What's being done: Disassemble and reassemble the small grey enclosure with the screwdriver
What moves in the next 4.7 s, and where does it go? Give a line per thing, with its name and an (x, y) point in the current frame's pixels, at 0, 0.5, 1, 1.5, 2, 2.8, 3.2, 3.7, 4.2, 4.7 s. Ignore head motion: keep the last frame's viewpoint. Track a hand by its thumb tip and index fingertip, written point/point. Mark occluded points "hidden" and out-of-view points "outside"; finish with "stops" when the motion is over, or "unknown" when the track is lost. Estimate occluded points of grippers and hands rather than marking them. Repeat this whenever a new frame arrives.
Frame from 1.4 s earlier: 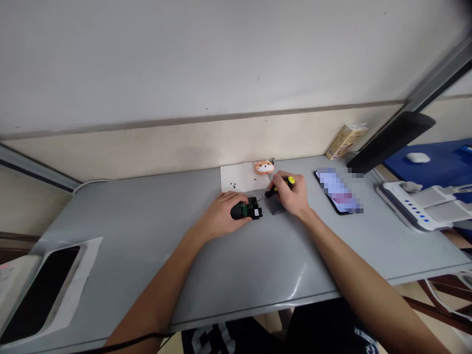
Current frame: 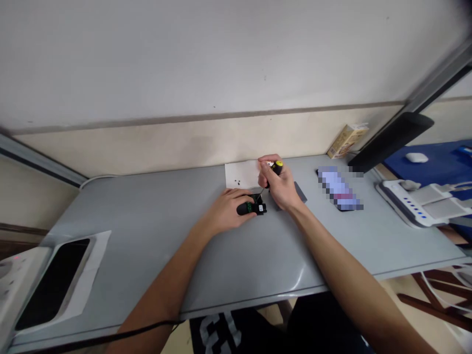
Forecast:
black and yellow screwdriver: (268, 181) (269, 181) (271, 180) (272, 180) (271, 178) (280, 179) (273, 177) (271, 176) (275, 174) (278, 174)
right hand: (264, 162)/(260, 164) (269, 164)/(273, 172) (272, 162)/(276, 170) (280, 160)/(275, 170) (280, 159)/(273, 168) (278, 161)/(279, 176) (281, 157)/(276, 168) (283, 156)/(275, 164) (286, 154)/(275, 162) (289, 152)/(275, 164)

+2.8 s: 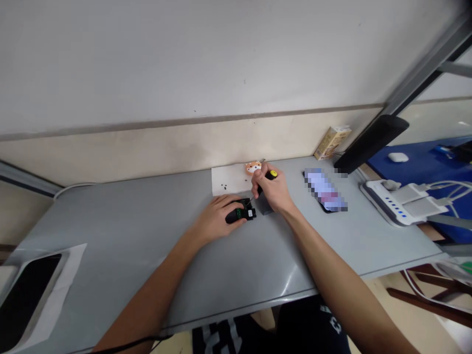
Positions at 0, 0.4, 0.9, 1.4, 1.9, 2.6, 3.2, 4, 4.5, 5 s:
black and yellow screwdriver: (263, 185) (255, 183) (253, 182) (258, 180) (261, 180) (257, 183) stops
right hand: (259, 167)/(262, 181) (261, 163)/(259, 172) (264, 161)/(257, 169) (268, 159)/(257, 167) (270, 157)/(258, 168) (268, 160)/(254, 172) (268, 159)/(258, 169) (257, 166)/(262, 175) (263, 163)/(262, 171) (266, 160)/(262, 170)

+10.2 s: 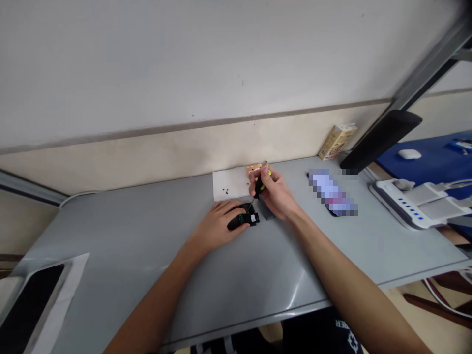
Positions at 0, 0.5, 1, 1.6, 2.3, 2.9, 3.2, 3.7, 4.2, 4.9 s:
black and yellow screwdriver: (259, 186) (258, 187) (256, 186) (259, 184) (268, 171) (257, 178) (257, 178) (253, 182) (251, 185) (249, 187)
left hand: (247, 223)/(249, 214) (246, 223)/(248, 214) (246, 223)/(249, 214) (246, 223)/(250, 214) (233, 208)/(239, 206) (229, 201)/(230, 200) (227, 201)/(228, 200) (217, 203)/(224, 201) (220, 207)/(227, 210) (222, 207)/(229, 210)
right hand: (263, 168)/(260, 180) (263, 168)/(260, 176) (263, 167)/(258, 175) (259, 169)/(253, 177) (276, 159)/(270, 169) (270, 160)/(258, 172) (269, 161)/(257, 172) (262, 165)/(254, 176) (257, 168)/(249, 179) (253, 171)/(249, 181)

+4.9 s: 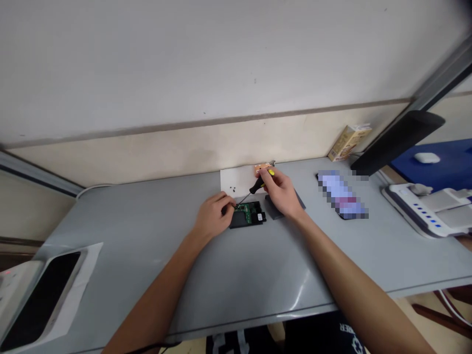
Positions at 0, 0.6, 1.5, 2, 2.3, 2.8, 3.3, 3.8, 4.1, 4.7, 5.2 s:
black and yellow screwdriver: (257, 185) (240, 186) (243, 188) (248, 187) (251, 181) (250, 185) (247, 188) (247, 188) (245, 183) (270, 176) (292, 201)
left hand: (229, 205)/(236, 207) (230, 205)/(236, 208) (230, 205)/(236, 207) (230, 205)/(236, 208) (229, 204)/(235, 205) (230, 215)/(227, 222) (228, 206)/(227, 211) (230, 205)/(234, 209) (229, 206)/(234, 211) (232, 215)/(237, 204) (237, 229)/(237, 203)
right hand: (263, 170)/(257, 180) (233, 172)/(242, 181) (242, 170)/(248, 175) (248, 168)/(254, 175) (263, 159)/(243, 166) (247, 167)/(252, 177) (242, 172)/(247, 176) (242, 174)/(250, 178) (254, 164)/(241, 172) (257, 171)/(251, 166) (291, 216)/(279, 196)

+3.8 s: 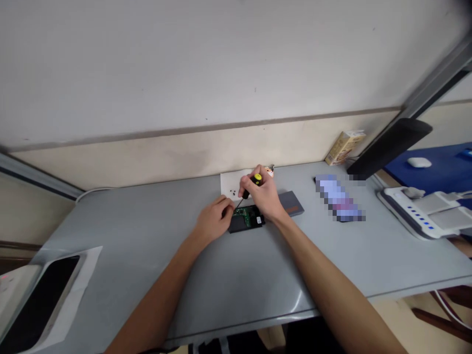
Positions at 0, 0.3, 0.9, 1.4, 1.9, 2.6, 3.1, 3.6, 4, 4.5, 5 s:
black and yellow screwdriver: (248, 191) (246, 186) (270, 179) (292, 204) (263, 212) (264, 186) (261, 188) (276, 186) (274, 190) (273, 192) (266, 185)
enclosure base with green circuit board: (246, 219) (245, 219) (244, 218) (250, 217) (250, 220) hidden hidden (254, 211) stops
grey vented enclosure cover: (284, 206) (284, 206) (284, 206) (286, 207) (255, 216) (255, 213) (256, 214) (253, 203) stops
left hand: (230, 207)/(234, 212) (230, 208)/(234, 213) (233, 218)/(237, 207) (238, 231)/(238, 206) (244, 231)/(241, 202) (249, 227)/(247, 208) (245, 213)/(246, 212) (234, 200)/(239, 208) (240, 215)/(244, 200) (242, 215)/(242, 208) (236, 216)/(241, 214)
right hand: (243, 177)/(251, 181) (254, 168)/(241, 175) (258, 175)/(252, 170) (290, 218)/(278, 199) (264, 231)/(250, 209) (268, 178)/(262, 184) (264, 181)/(259, 186) (282, 174)/(277, 181) (278, 180)/(275, 186) (276, 180)/(273, 187) (272, 177)/(266, 183)

